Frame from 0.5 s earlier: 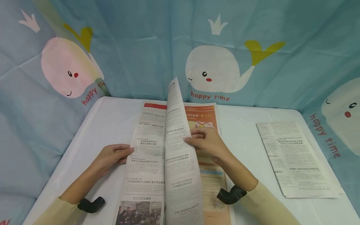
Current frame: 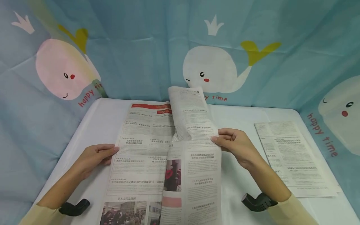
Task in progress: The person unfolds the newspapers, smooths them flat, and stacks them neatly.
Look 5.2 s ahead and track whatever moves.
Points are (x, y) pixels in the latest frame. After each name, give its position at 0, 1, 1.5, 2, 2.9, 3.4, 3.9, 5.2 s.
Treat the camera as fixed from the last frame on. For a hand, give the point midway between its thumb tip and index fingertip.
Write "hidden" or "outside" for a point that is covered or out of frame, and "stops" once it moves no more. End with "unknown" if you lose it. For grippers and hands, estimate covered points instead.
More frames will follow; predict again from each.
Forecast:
folded newspaper with red masthead: (168, 156) (178, 158) (196, 155) (201, 152) (201, 154) (201, 154) (201, 154) (205, 153)
left hand: (112, 150) (89, 149) (89, 148) (88, 147) (87, 150) (87, 151) (86, 150) (127, 138)
right hand: (209, 138) (247, 141) (269, 147) (278, 150) (277, 154) (277, 153) (277, 154) (283, 150)

